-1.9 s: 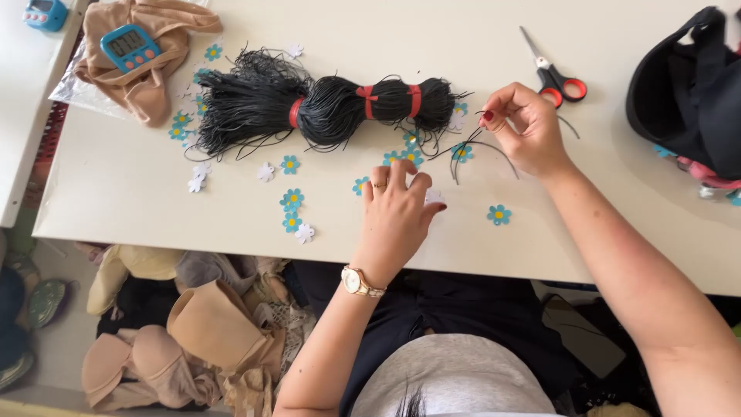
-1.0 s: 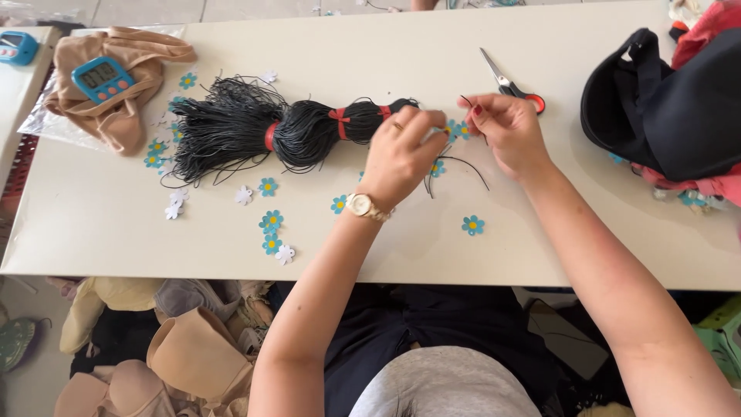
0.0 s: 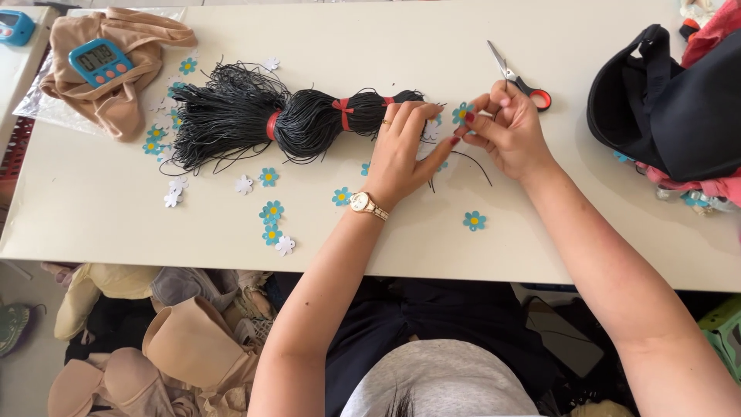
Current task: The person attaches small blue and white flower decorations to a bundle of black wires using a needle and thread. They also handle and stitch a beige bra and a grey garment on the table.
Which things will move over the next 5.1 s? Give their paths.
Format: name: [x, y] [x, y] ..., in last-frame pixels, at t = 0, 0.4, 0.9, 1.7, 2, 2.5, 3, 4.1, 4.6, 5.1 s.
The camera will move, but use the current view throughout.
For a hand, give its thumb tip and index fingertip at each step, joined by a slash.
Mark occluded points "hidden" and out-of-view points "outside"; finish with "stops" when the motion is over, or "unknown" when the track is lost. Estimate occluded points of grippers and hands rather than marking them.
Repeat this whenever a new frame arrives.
blue paper flower tag: [462, 114] [446, 120] [434, 111] [433, 117] [436, 121] [439, 125] [440, 126] [439, 124] [443, 127] [445, 128]
short black cord: [505, 83] [480, 98] [453, 113] [452, 116] [456, 113] [455, 119] [455, 120] [454, 121] [453, 129] [448, 126]
left hand: [452, 136]/[442, 112] [435, 125]/[435, 126] [426, 118]/[428, 101] [422, 118]/[432, 103] [427, 123]/[435, 108] [429, 127]/[425, 96] [430, 126]/[426, 95] [430, 124]/[423, 95] [436, 127]/[434, 101] [436, 132]/[441, 109]
right hand: [469, 114]/[502, 109] [460, 118]/[488, 121] [457, 112]/[449, 111] [456, 112]/[463, 114] [460, 108]/[463, 111] [457, 115]/[459, 118] [456, 116]/[458, 119] [456, 117]/[460, 122] [448, 134]/[453, 127] [445, 142]/[448, 121]

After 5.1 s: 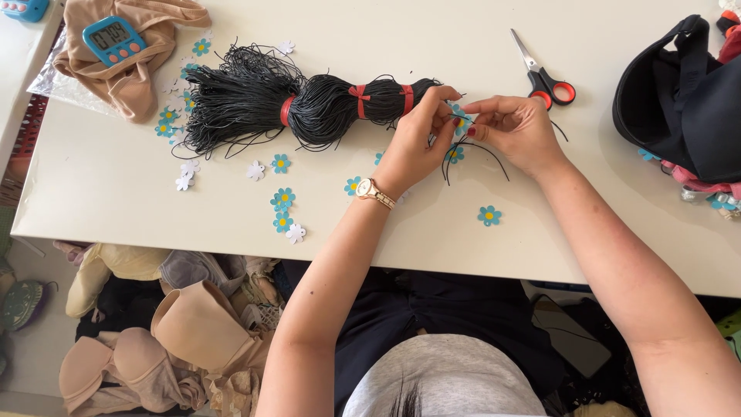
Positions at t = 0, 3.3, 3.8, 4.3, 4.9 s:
white mesh garment: [264, 319] [216, 336] [143, 319] [181, 319] [453, 197]
left hand: [451, 123]/[457, 99] [153, 309]/[159, 300] [40, 341]/[66, 324] [129, 340]/[121, 261] [454, 154]/[459, 136]

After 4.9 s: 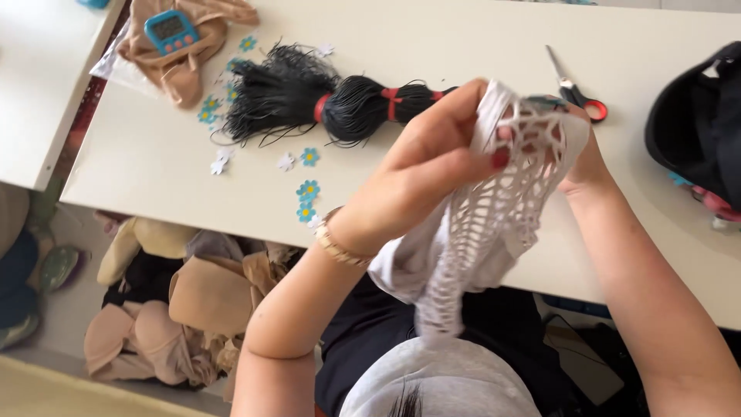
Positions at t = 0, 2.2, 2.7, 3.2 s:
white mesh garment: [492, 203] [326, 222] [269, 189] [190, 143]
left hand: [501, 157]/[507, 141] [281, 173]/[267, 162] unknown

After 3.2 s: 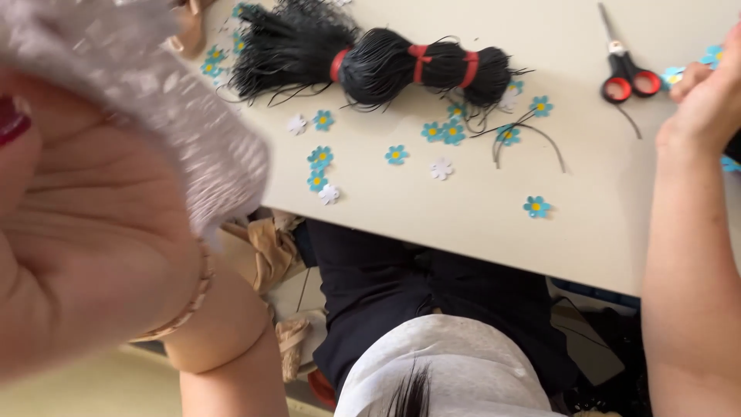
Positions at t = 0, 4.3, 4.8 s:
grey bra: hidden outside [359, 86]
left hand: [21, 180]/[40, 116] outside [13, 28]/outside

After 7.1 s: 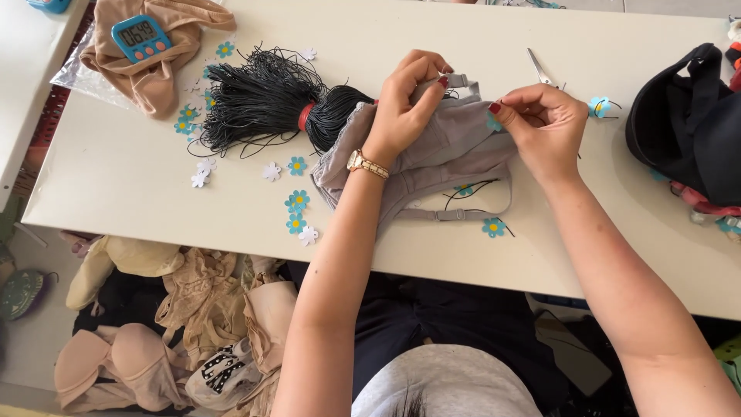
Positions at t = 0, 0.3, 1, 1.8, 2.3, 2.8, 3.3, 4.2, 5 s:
blue paper flower tag: [494, 120] [470, 146] [472, 147] [475, 145] [476, 145] [481, 141] [477, 144] [473, 146] [481, 140]
short black cord: [495, 118] [465, 123] [466, 114] [471, 113] [474, 114] [474, 108] [467, 119] [465, 122] [475, 112]
left hand: [438, 83]/[429, 95] [455, 88]/[417, 98] [451, 99]/[430, 69] [459, 108]/[464, 62] [455, 105]/[469, 83] [450, 108]/[458, 83] [451, 118]/[442, 88] [454, 121]/[443, 92] [453, 107]/[458, 104]
right hand: [492, 104]/[503, 104] [465, 127]/[468, 127] [467, 124]/[468, 128] [475, 124]/[477, 125] [476, 123]/[477, 126] [481, 115]/[480, 114] [474, 121]/[471, 118] [467, 124]/[468, 122] [481, 114]/[480, 114]

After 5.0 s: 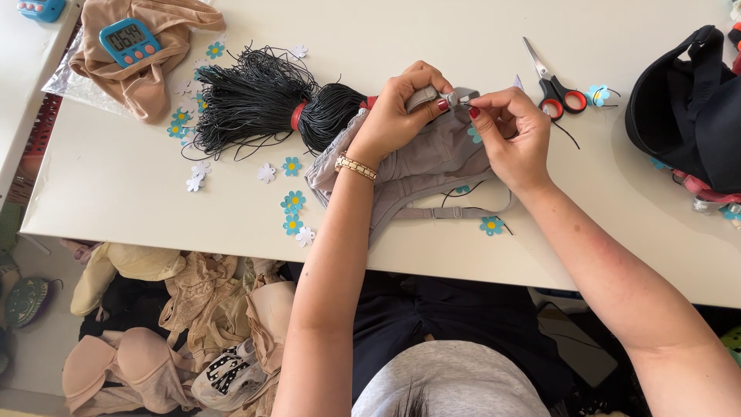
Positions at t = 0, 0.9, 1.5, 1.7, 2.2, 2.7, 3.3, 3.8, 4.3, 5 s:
short black cord: [468, 105] [463, 111] [462, 117] [462, 116] [459, 122] [460, 125] [467, 107] [465, 109] stops
left hand: [445, 102]/[450, 98] [436, 119]/[451, 111] [440, 121]/[454, 117] [448, 121]/[454, 117] [451, 124]/[452, 125] [445, 129]/[451, 126] [429, 113]/[446, 106] [429, 118]/[448, 111] [424, 121]/[450, 112] [441, 115]/[459, 106]
right hand: [474, 108]/[473, 107] [471, 110]/[467, 112] [469, 112]/[467, 117] [470, 112]/[468, 117] [463, 118]/[463, 119] [467, 119]/[463, 123] [480, 114]/[477, 113] [477, 115]/[476, 117] [476, 117]/[474, 120] [476, 112]/[473, 111]

